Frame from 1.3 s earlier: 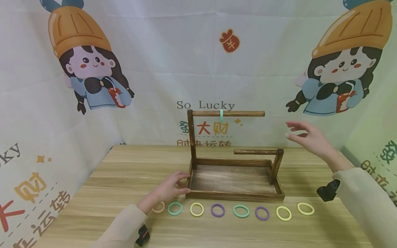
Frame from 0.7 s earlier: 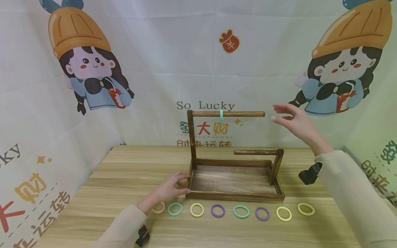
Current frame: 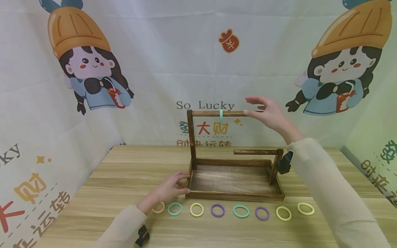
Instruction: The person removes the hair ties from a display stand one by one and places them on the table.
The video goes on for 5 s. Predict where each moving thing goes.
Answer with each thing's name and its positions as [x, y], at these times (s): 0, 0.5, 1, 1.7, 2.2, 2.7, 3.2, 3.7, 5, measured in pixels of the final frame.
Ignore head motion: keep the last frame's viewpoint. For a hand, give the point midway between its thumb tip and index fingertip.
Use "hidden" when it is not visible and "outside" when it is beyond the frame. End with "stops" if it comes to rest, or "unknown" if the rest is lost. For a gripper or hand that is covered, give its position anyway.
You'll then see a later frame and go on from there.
mint green hair tie: [221, 116] [221, 116] [221, 116] [221, 116] [220, 116] [221, 115] [222, 115] [228, 114] [257, 111]
right hand: [237, 107] [223, 107] [217, 110] [214, 116] [214, 116] [214, 115] [214, 115] [220, 114] [245, 112]

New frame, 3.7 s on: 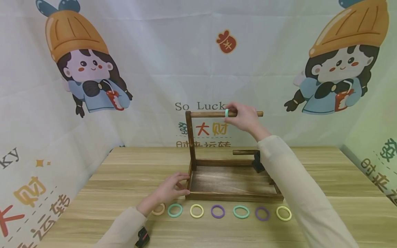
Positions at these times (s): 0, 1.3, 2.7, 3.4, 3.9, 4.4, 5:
mint green hair tie: [226, 114] [255, 111] [279, 121] [286, 130] [291, 138] [295, 149] [299, 165]
right hand: [219, 115] [243, 112] [265, 121] [271, 129] [276, 136] [279, 145] [282, 161]

